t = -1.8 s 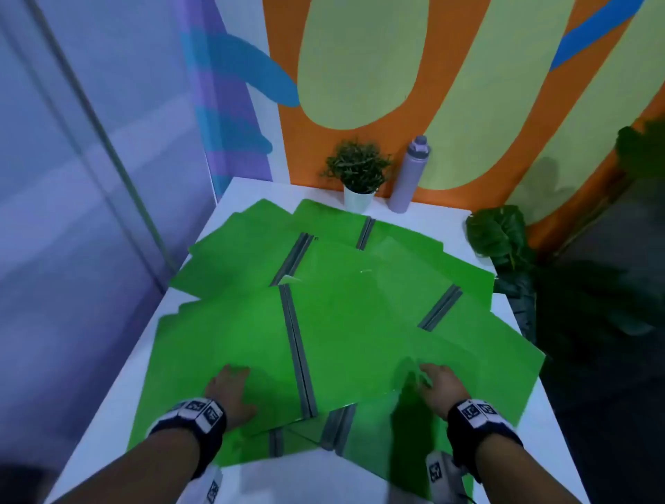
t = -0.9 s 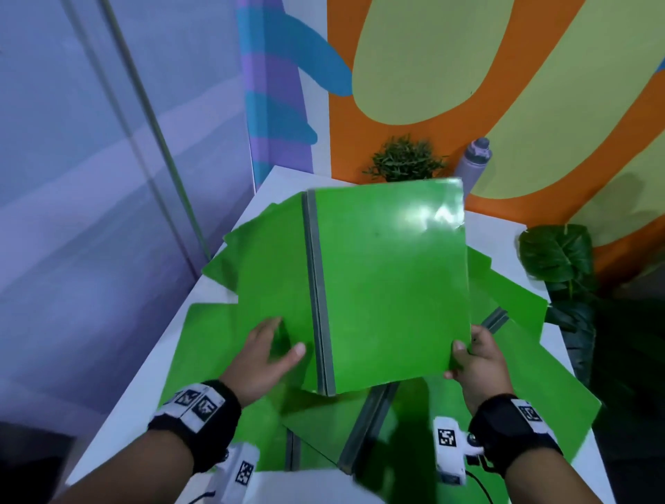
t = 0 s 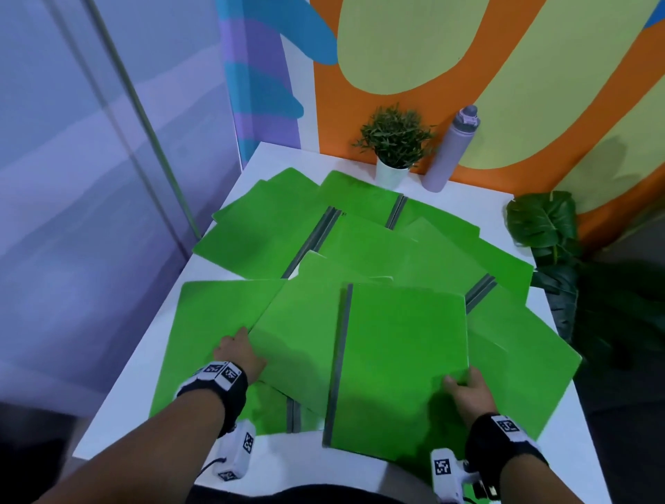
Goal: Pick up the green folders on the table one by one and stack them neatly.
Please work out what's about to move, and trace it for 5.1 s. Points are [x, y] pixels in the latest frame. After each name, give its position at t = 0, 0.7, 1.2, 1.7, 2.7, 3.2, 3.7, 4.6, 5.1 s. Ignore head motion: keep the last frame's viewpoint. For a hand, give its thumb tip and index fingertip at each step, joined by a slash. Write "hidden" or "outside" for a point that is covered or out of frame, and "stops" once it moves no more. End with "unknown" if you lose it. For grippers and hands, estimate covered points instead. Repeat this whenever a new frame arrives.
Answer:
green folder with grey spine: [397, 369] [397, 363] [403, 366] [397, 373] [445, 281] [389, 285] [388, 354] [416, 346] [388, 320]
green folder with grey spine: [303, 338] [304, 341] [312, 339] [318, 332] [352, 281] [304, 256] hidden hidden hidden
green folder with grey spine: [213, 333] [213, 333] [213, 333] [213, 333] [213, 333] [213, 333] [281, 353] [298, 319] [337, 269]
left hand: [266, 362]/[242, 334] [278, 354]/[278, 362] [301, 380]/[293, 363] [311, 381]/[296, 355] [326, 312]/[296, 261] [290, 265]/[301, 254] [303, 362]/[274, 344] [286, 328]/[291, 336] [276, 293]/[288, 274]
right hand: [444, 382]/[458, 371] [449, 383]/[462, 364] [456, 387]/[468, 374] [447, 392]/[457, 380] [447, 310]/[470, 278] [436, 306]/[443, 301] [445, 357]/[461, 344] [472, 350]/[481, 347] [443, 330]/[449, 329]

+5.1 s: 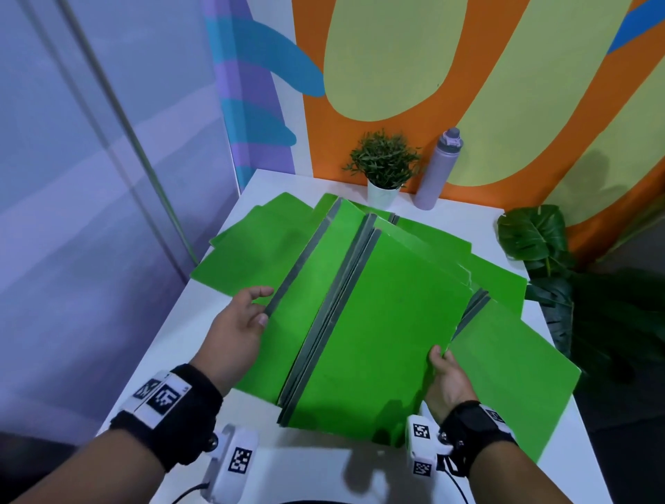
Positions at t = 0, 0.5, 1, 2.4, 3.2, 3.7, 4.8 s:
green folder with grey spine: [379, 338] [369, 329] [361, 338] [293, 359] [232, 256] [278, 306] hidden
green folder with grey spine: [306, 291] [286, 289] [298, 276] hidden hidden hidden hidden
green folder with grey spine: [255, 253] [255, 253] [255, 253] [380, 333] [398, 242] [362, 296] [314, 297]
green folder with grey spine: [504, 358] [504, 358] [504, 358] [504, 358] [504, 358] [504, 358] [553, 405]
left hand: [263, 315]/[275, 296] [264, 315]/[276, 294] [293, 317]/[301, 317] [235, 360]/[233, 347] [175, 275]/[165, 246] [264, 310]/[264, 281] [269, 298]/[258, 275]
right hand: [432, 346]/[440, 346] [420, 335]/[438, 327] [417, 331]/[431, 328] [423, 386]/[420, 359] [463, 298]/[480, 277] [416, 334]/[430, 315] [455, 416]/[461, 394]

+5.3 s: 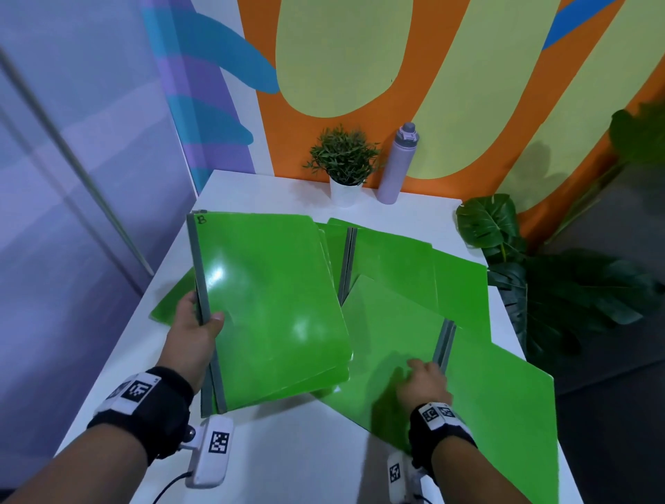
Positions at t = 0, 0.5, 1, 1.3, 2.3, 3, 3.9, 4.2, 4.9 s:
green folder with grey spine: [270, 307] [278, 333] [279, 327] [264, 286] [299, 222] hidden hidden hidden hidden
green folder with grey spine: [442, 374] [436, 371] [436, 343] [399, 220] [330, 316] [372, 335] [359, 328] [351, 340] [363, 330]
green folder with grey spine: [359, 262] [359, 262] [359, 262] [359, 262] [359, 262] [359, 262] [286, 255] [256, 271] [275, 233]
green folder with grey spine: [177, 299] [177, 299] [177, 299] [177, 299] [177, 299] [250, 331] [223, 368] stops
left hand: [224, 313]/[214, 290] [232, 335]/[218, 310] [235, 326]/[222, 302] [228, 297]/[224, 291] [268, 313]/[275, 304] [245, 388]/[250, 367] [232, 361]/[223, 346] [213, 353]/[197, 353] [255, 316]/[253, 322]
right hand: [406, 384]/[409, 363] [432, 407]/[434, 364] [439, 370]/[439, 372] [435, 267]/[431, 265] [389, 322]/[402, 310] [433, 349]/[438, 337] [422, 348]/[426, 338] [407, 352]/[409, 350] [420, 338]/[435, 338]

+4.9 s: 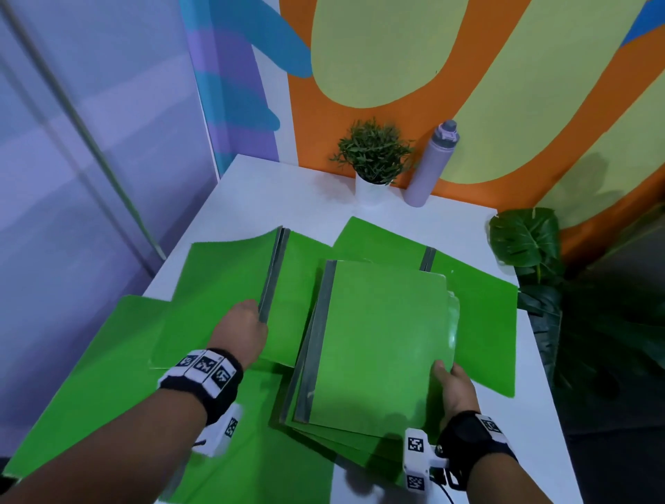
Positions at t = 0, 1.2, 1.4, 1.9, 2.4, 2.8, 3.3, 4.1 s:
green folder with grey spine: [374, 346] [357, 354] [350, 377] [348, 388] [354, 385] [374, 361] [367, 374] [371, 360]
green folder with grey spine: [265, 291] [287, 328] hidden hidden hidden hidden hidden hidden
green folder with grey spine: [197, 426] [197, 426] [187, 419] [193, 416] [198, 410] [200, 382] [214, 373] [212, 361]
left hand: [261, 319]/[257, 325] [280, 389]/[291, 372] [237, 377]/[222, 361] [229, 400]/[207, 391] [241, 405]/[219, 367] [226, 322]/[229, 326] [221, 386]/[215, 379] [237, 355]/[226, 345]
right hand: [436, 362]/[452, 363] [414, 379]/[424, 365] [409, 395]/[412, 385] [403, 412]/[409, 408] [413, 404]/[413, 392] [430, 394]/[434, 375] [427, 398]/[431, 376] [429, 392]/[443, 374]

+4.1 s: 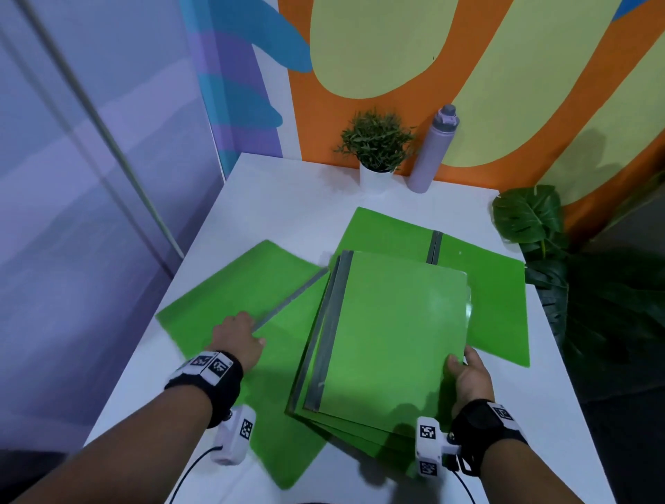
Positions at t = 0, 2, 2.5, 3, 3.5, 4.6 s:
green folder with grey spine: [390, 338] [388, 319] [366, 306] [302, 300] [308, 293] [285, 325]
green folder with grey spine: [260, 333] [267, 299] [296, 275] hidden hidden hidden
green folder with grey spine: [447, 268] [447, 268] [447, 268] [437, 267] [423, 286] [420, 305]
left hand: [264, 340]/[253, 332] [235, 305]/[233, 294] [285, 294]/[302, 297] [258, 314]/[252, 310] [258, 309]/[252, 303] [246, 352]/[244, 351]
right hand: [448, 363]/[459, 346] [444, 333]/[444, 315] [417, 328]/[424, 317] [399, 321]/[406, 303] [419, 366]/[405, 352] [463, 262]/[458, 256]

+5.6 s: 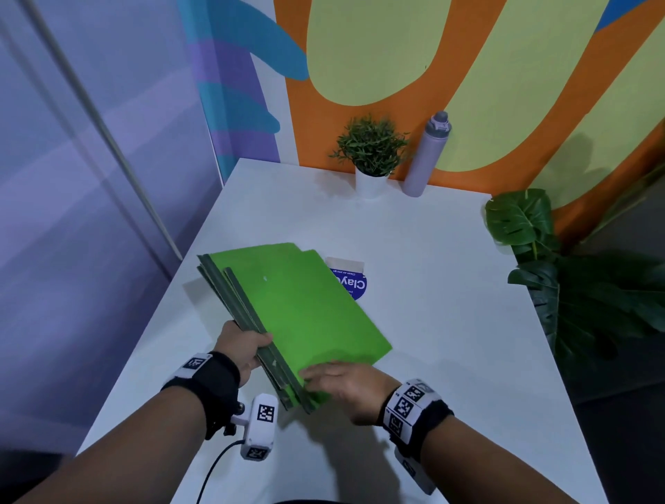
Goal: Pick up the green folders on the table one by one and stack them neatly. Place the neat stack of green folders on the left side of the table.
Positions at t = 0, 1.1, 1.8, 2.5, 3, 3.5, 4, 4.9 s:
green folder with grey spine: [303, 317] [349, 299] [346, 301] [350, 306] [338, 235] [330, 226] [282, 227] [285, 213]
left hand: [272, 339]/[260, 331] [287, 314]/[279, 256] [308, 263]/[288, 231] [296, 322]/[288, 304] [290, 256]/[272, 248] [311, 299]/[308, 287] [266, 275]/[240, 270] [270, 250]/[269, 254]
right hand: [342, 396]/[305, 384] [411, 305]/[426, 258] [416, 265]/[400, 250] [405, 325]/[406, 325] [405, 284]/[397, 269] [381, 272]/[374, 261] [360, 337]/[360, 312] [356, 343]/[352, 313]

